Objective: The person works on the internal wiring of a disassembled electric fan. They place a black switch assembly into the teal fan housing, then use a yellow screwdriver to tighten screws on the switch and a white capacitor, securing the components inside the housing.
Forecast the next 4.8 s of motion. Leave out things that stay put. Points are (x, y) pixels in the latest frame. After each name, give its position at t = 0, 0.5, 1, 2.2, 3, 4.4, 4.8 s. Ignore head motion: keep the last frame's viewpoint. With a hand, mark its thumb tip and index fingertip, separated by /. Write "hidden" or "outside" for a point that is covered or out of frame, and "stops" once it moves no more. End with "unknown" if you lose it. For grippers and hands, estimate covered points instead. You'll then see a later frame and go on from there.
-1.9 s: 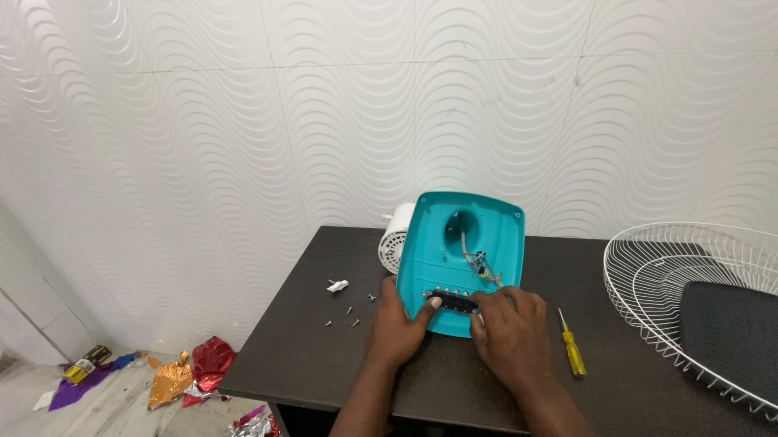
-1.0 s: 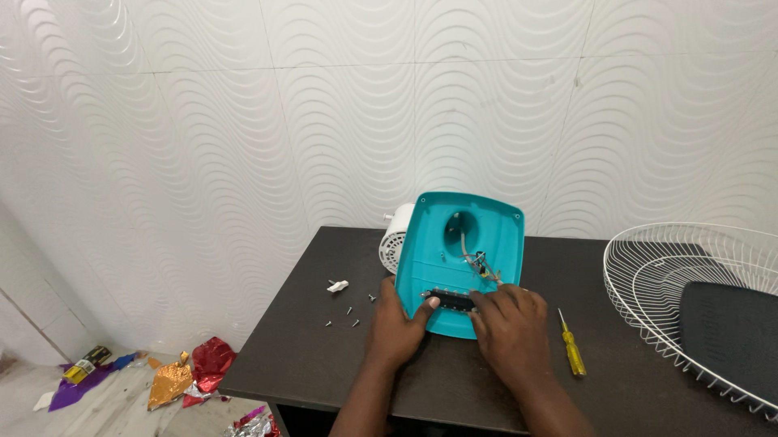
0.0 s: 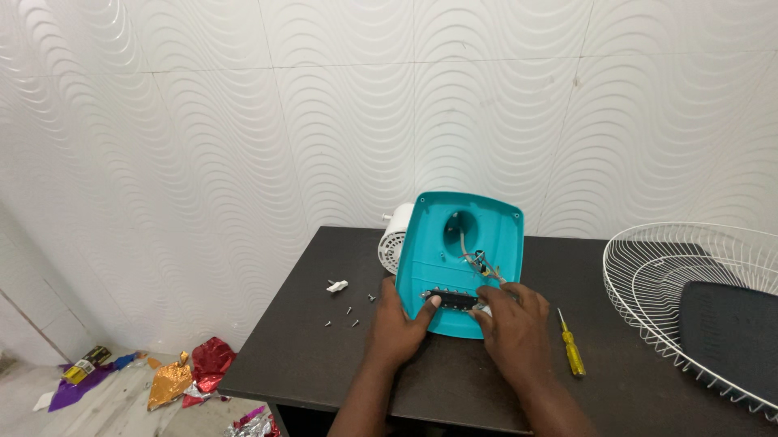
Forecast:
yellow screwdriver: (570, 347) (570, 347) (570, 347) hidden (559, 326) (458, 338) (452, 339)
right hand: (471, 315)/(480, 293) (483, 310)/(481, 291) (483, 311)/(480, 292) (521, 328)/(522, 312) (565, 345)/(569, 320) (445, 339)/(451, 318) (439, 340)/(445, 316)

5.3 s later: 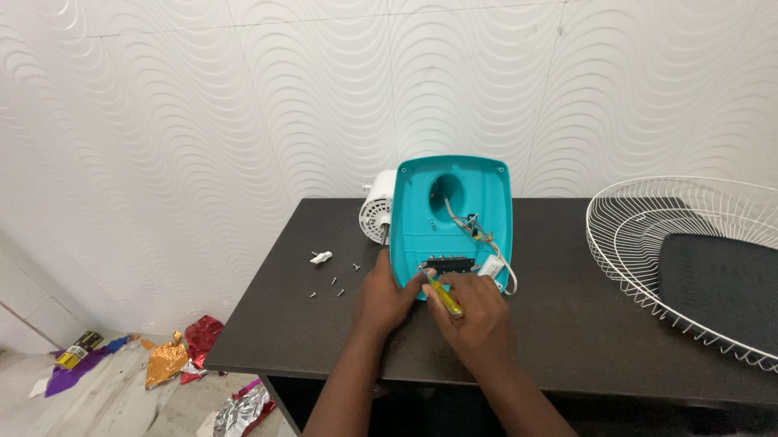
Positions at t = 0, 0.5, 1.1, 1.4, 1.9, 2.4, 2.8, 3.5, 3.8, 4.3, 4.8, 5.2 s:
right hand: (427, 293)/(443, 285) (423, 298)/(449, 311) (437, 303)/(443, 286) (436, 307)/(438, 286) (433, 308)/(435, 286) (428, 294)/(450, 307) (435, 302)/(438, 276) (434, 302)/(439, 282) (433, 312)/(433, 287) (432, 312)/(431, 288) (427, 299)/(437, 283) (433, 293)/(447, 289)

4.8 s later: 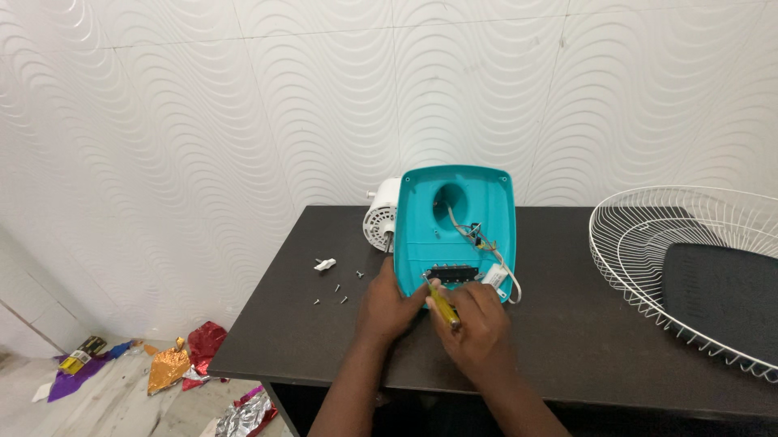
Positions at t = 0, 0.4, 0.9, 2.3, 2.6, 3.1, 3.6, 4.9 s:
yellow screwdriver: (442, 305) (451, 305) (448, 312) (448, 310) (449, 309) (448, 306) (447, 312) (483, 305)
right hand: (431, 305)/(441, 290) (437, 299)/(451, 295) (436, 307)/(441, 286) (431, 305)/(447, 299) (435, 303)/(447, 294) (435, 304)/(443, 286) (432, 303)/(454, 314) (468, 293)/(476, 307)

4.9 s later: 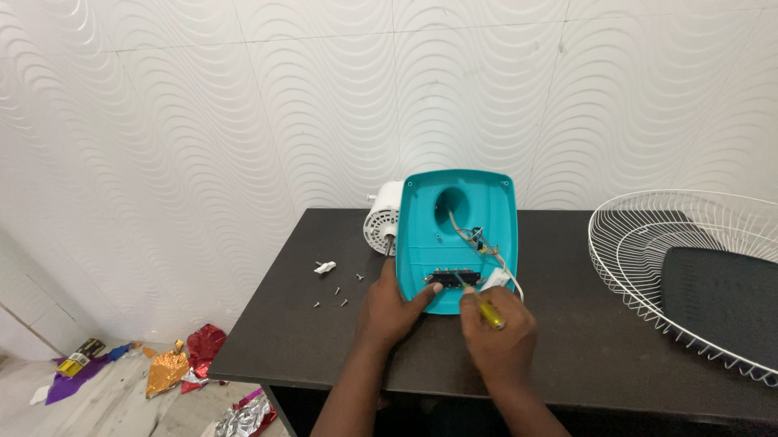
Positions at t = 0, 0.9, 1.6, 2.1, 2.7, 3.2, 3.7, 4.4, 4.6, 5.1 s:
yellow screwdriver: (484, 307) (526, 304) (490, 305) (450, 313) (444, 312) (447, 310) (447, 310) (447, 316) (448, 311) (460, 308)
right hand: (469, 295)/(477, 310) (510, 289)/(503, 312) (471, 296)/(477, 309) (439, 311)/(452, 303) (434, 314)/(435, 285) (433, 306)/(444, 288) (432, 307)/(447, 296) (431, 309)/(445, 300) (434, 305)/(448, 299) (443, 299)/(460, 303)

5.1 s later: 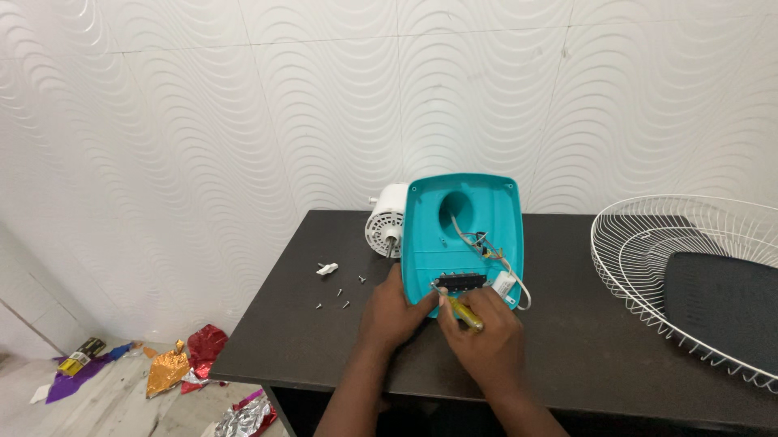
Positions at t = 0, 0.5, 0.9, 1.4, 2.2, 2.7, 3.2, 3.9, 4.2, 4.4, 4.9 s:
yellow screwdriver: (461, 311) (450, 315) (457, 318) (521, 307) (512, 306) (470, 313) (450, 317) stops
left hand: (437, 293)/(415, 269) (439, 292)/(415, 273) (438, 294)/(416, 274) (435, 289)/(403, 263) (430, 287)/(407, 252) (362, 267)/(359, 262) (369, 265)/(363, 256) (325, 286)/(328, 275) (336, 291)/(334, 282) (344, 283)/(342, 272) (362, 296)/(355, 274)
right hand: (444, 301)/(461, 306) (437, 313)/(448, 300) (438, 307)/(461, 322) (500, 294)/(500, 313) (491, 290)/(492, 310) (447, 302)/(461, 328) (428, 316)/(443, 328) (428, 320)/(440, 322) stops

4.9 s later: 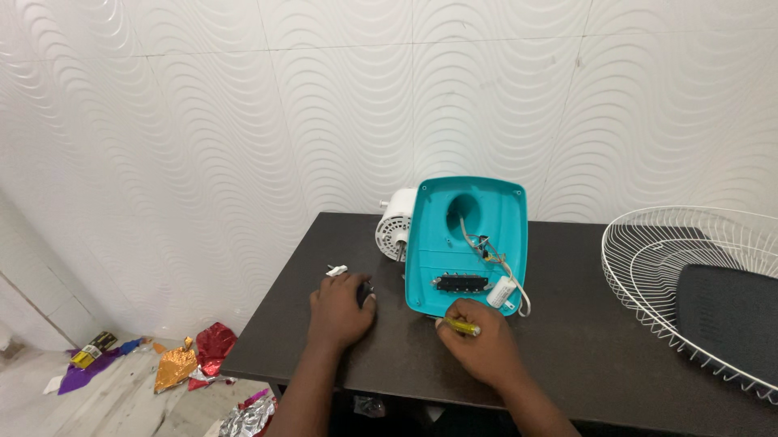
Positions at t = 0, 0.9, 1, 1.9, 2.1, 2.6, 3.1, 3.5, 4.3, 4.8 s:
teal fan housing with white motor: (467, 248) (467, 248) (467, 248) (467, 248) (467, 248) (467, 248) (464, 250) (458, 249) (450, 272) (454, 270)
yellow screwdriver: (457, 324) (463, 323) (467, 322) (465, 323) (469, 322) (489, 321) (534, 280) (498, 310) (533, 291) (559, 293)
left hand: (371, 299)/(365, 277) (378, 297)/(376, 293) (378, 299)/(377, 294) (386, 305)/(377, 300) (386, 302)/(380, 297) (421, 281)/(415, 279) (419, 280)/(416, 281) (406, 275)/(407, 271) (387, 265)/(389, 265) (399, 269)/(392, 270)
right hand: (439, 327)/(450, 328) (443, 320)/(453, 326) (445, 317)/(452, 324) (444, 319)/(450, 327) (446, 319)/(452, 326) (464, 298)/(455, 289) (512, 271)/(526, 266) (476, 314)/(484, 306) (505, 279)/(524, 276) (525, 283)/(557, 267)

